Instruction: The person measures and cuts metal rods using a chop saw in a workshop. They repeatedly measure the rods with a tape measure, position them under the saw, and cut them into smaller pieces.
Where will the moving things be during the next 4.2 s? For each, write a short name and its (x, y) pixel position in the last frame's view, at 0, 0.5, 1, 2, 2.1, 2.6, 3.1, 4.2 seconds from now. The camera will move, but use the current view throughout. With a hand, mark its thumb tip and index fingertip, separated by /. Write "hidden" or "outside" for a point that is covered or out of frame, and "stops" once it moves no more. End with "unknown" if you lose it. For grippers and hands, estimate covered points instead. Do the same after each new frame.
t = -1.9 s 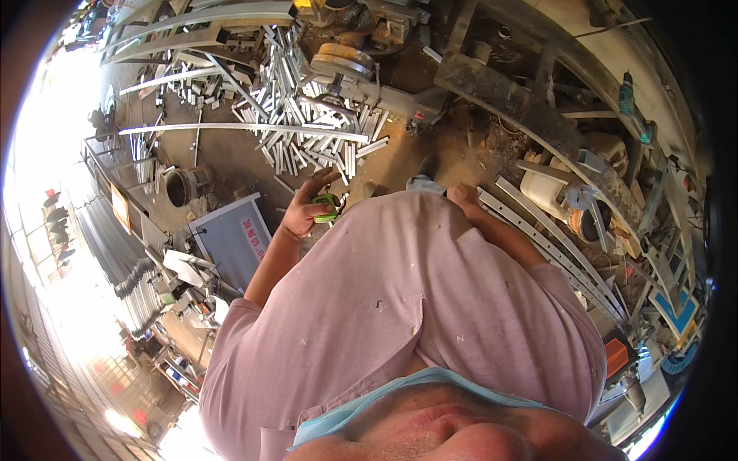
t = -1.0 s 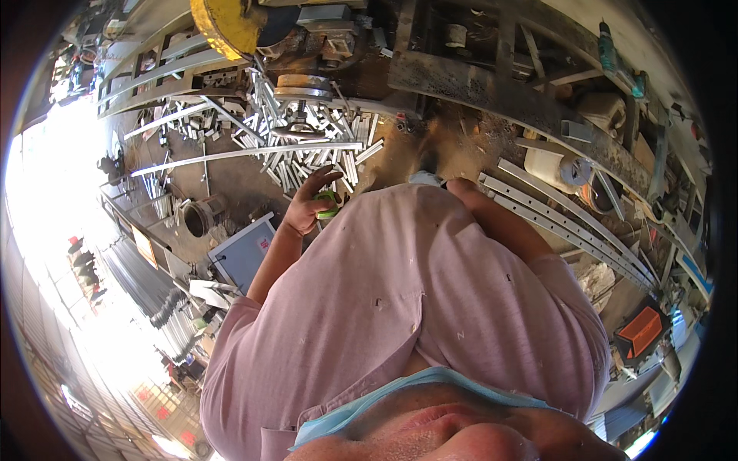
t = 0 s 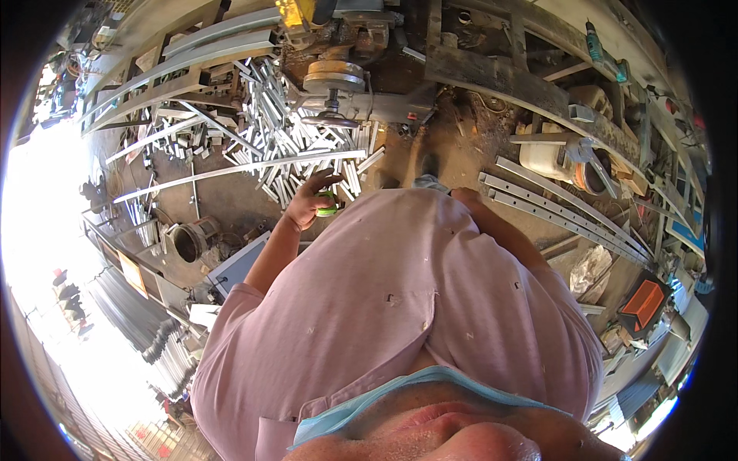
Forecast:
green tape measure: (326, 204) (321, 203) (310, 209) (328, 189) (329, 192) (325, 200) stops
left hand: (332, 203)/(335, 171) (327, 202)/(330, 171) (313, 206)/(316, 178) (333, 188)/(337, 157) (332, 191)/(338, 162) (330, 200)/(333, 172) (323, 201)/(330, 177) (325, 197)/(328, 175)
right hand: (451, 203)/(455, 200) (448, 205)/(450, 201) (463, 217)/(463, 212) (474, 254)/(476, 253) (475, 254)/(477, 254) (481, 258)/(482, 258) (503, 274)/(503, 276) (471, 156)/(499, 108)

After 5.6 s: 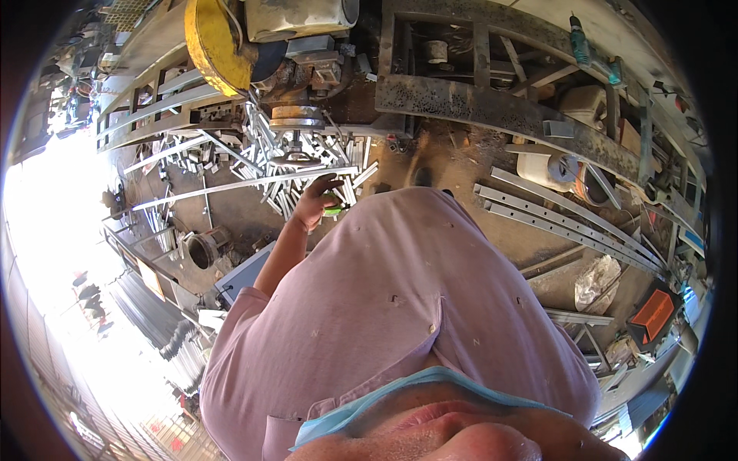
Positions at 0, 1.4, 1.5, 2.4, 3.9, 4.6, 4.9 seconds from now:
green tape measure: (332, 206) (407, 126) (409, 125) (427, 44) (413, 41) stops
long galvanized square tube: (182, 80) (182, 80) (182, 80) (197, 72) (204, 70) stops
left hand: (336, 201)/(337, 177) (288, 129)/(291, 129) (288, 128)/(290, 126) (237, 64)/(240, 50) (250, 61)/(252, 52) (255, 58)/(258, 46) (253, 57)/(255, 45)
right hand: (481, 252)/(488, 255) (409, 129)/(414, 122) (411, 127)/(416, 120) (418, 47)/(426, 42) (406, 39)/(415, 39) stops

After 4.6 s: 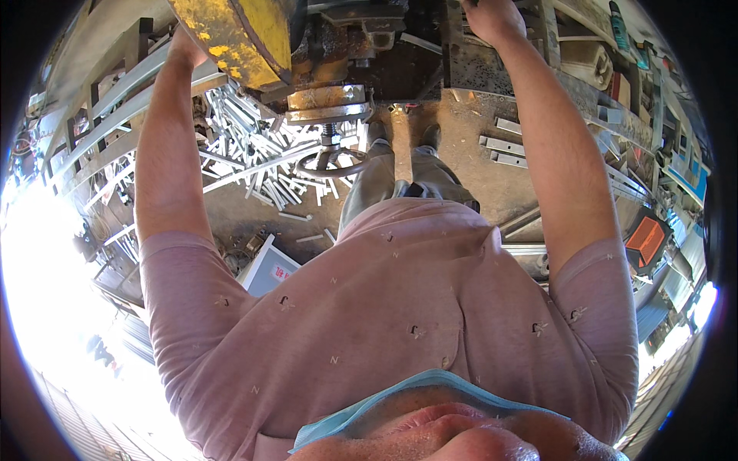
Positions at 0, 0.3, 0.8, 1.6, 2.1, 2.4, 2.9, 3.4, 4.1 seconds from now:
green tape measure: (472, 2) (472, 4) hidden hidden hidden hidden (502, 18) (557, 104) (564, 140)
long galvanized square tube: (152, 62) (152, 62) (150, 64) (141, 71) (130, 81) (133, 78) (144, 74) stops
left hand: (219, 29)/(220, 13) (218, 28)/(218, 13) (214, 29)/(212, 14) (208, 31)/(204, 18) (201, 36)/(196, 25) (201, 36)/(195, 25) (227, 114)/(219, 115) (398, 156)/(378, 139) (349, 137)/(337, 140)
right hand: outside outside outside (466, 2)/outside (464, 1)/outside outside (495, 17)/(499, 6) (547, 97)/(547, 93) (559, 133)/(555, 129)

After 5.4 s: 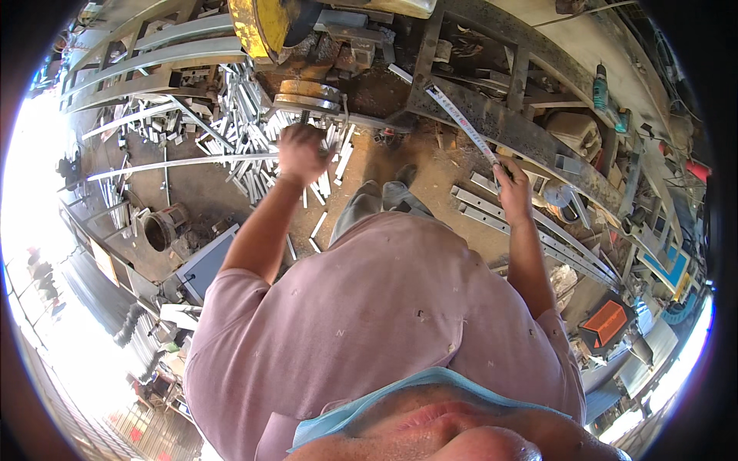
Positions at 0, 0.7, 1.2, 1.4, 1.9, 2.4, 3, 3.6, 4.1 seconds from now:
green tape measure: (503, 172) (502, 143) (483, 97) (477, 72) (450, 35) (448, 36) (448, 37) (467, 34) (475, 41)
left hand: (332, 145)/(324, 137) (332, 151)/(327, 133) (323, 158)/(312, 149) (324, 156)/(319, 153) (327, 161)/(313, 155) (326, 162)/(311, 160) (324, 162)/(313, 159) (325, 158)/(318, 159) (326, 158)/(319, 158)
right hand: (495, 166)/(494, 165) (491, 136)/(492, 135) (474, 92)/(476, 89) (466, 70)/(469, 66) (448, 39)/(451, 38) (443, 35)/(447, 33) (442, 34)/(448, 32) (455, 33)/(465, 23) (462, 39)/(472, 31)

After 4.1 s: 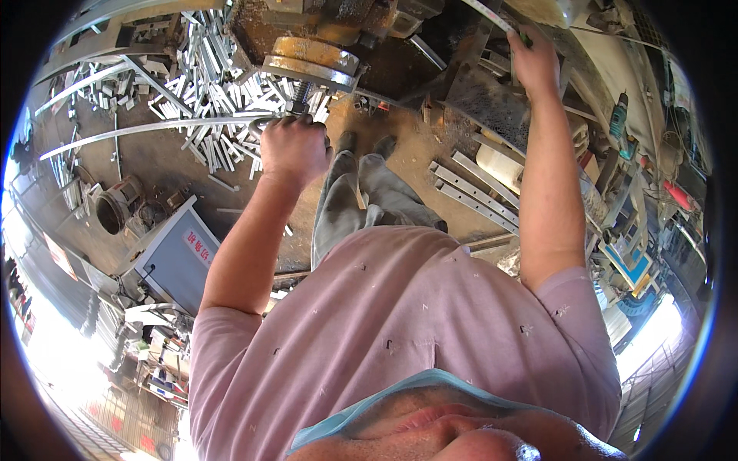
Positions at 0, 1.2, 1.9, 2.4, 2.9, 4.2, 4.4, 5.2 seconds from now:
green tape measure: (522, 38) (472, 235) (464, 229) (502, 189) (538, 150) (535, 146) stops
metal vise handwheel: (291, 130) (299, 120) (294, 115) (285, 120) (279, 121) stops
left hand: (322, 145)/(311, 142) (317, 135)/(314, 131) (319, 135)/(308, 127) (319, 135)/(294, 129) (315, 134)/(287, 132) stops
right hand: (510, 32)/(519, 25) (468, 218)/(465, 229) (459, 217)/(462, 231) (491, 187)/(494, 187) (526, 144)/(543, 140) (522, 139)/(542, 136) stops

